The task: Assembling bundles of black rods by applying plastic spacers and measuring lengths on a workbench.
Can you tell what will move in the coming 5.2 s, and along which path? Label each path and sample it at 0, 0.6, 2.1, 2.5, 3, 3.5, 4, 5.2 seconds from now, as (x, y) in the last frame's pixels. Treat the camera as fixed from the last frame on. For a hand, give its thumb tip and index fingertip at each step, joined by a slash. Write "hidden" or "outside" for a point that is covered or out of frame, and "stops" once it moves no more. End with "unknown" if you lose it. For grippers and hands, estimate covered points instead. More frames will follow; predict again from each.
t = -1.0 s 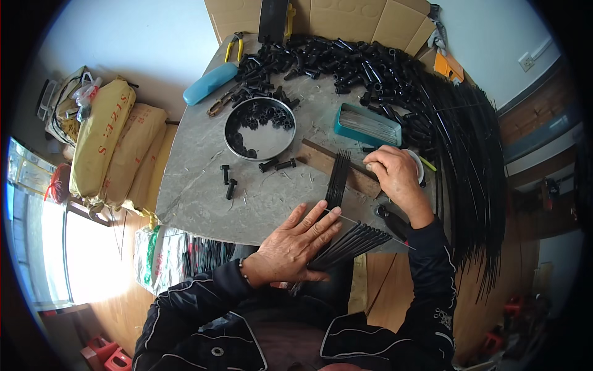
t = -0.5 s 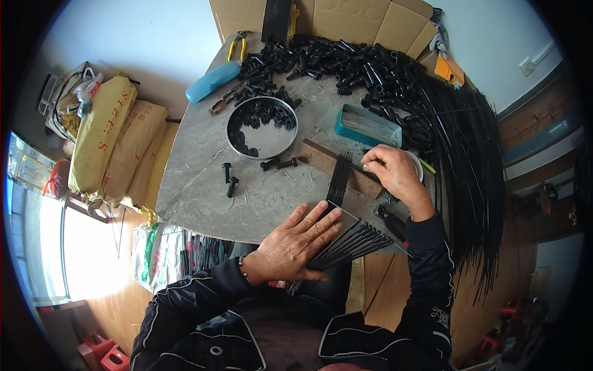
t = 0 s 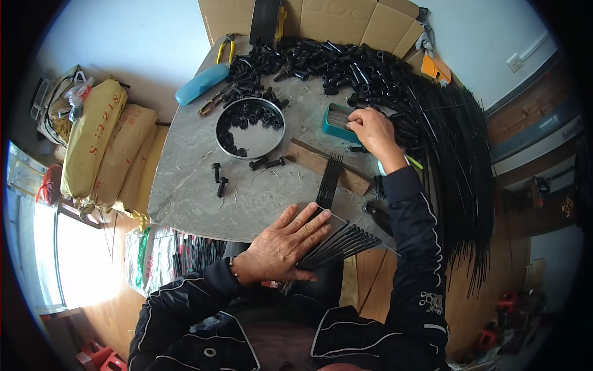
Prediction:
bundle of black rods: (324, 232) (324, 232) (324, 232) (324, 232) (324, 232) (326, 239) (174, 250) (307, 233)
thin metal wire: hidden (355, 146) (343, 164) (340, 163) (338, 165) hidden hidden hidden
right hand: (353, 121)/(355, 118) (364, 143)/(366, 142) (353, 164)/(347, 161) (353, 163)/(348, 160) (349, 163)/(348, 160) (343, 187)/(332, 173) (279, 296)/(269, 278) (280, 280)/(277, 269)

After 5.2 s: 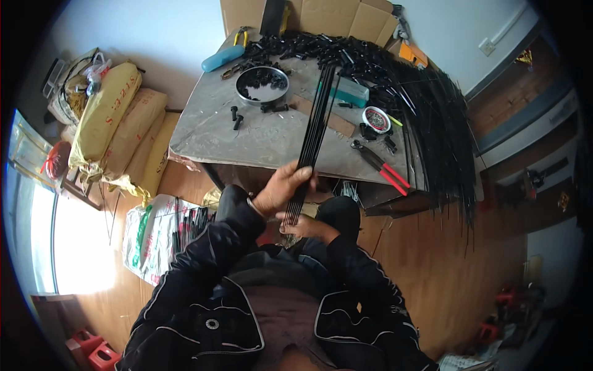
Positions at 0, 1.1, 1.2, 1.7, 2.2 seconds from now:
bundle of black rods: (309, 153) (299, 227) (297, 226) (294, 231) (301, 222)
thin metal wire: hidden (313, 182) (312, 183) (318, 195) (321, 193)
left hand: (311, 172)/(316, 178) (311, 192)/(321, 194) (310, 196)/(319, 188) (303, 213)/(317, 194) (291, 70)/(294, 78)
right hand: (281, 230)/(279, 222) (422, 219)/(358, 199) (394, 179)/(367, 170) (290, 226)/(283, 217) (298, 217)/(288, 208)

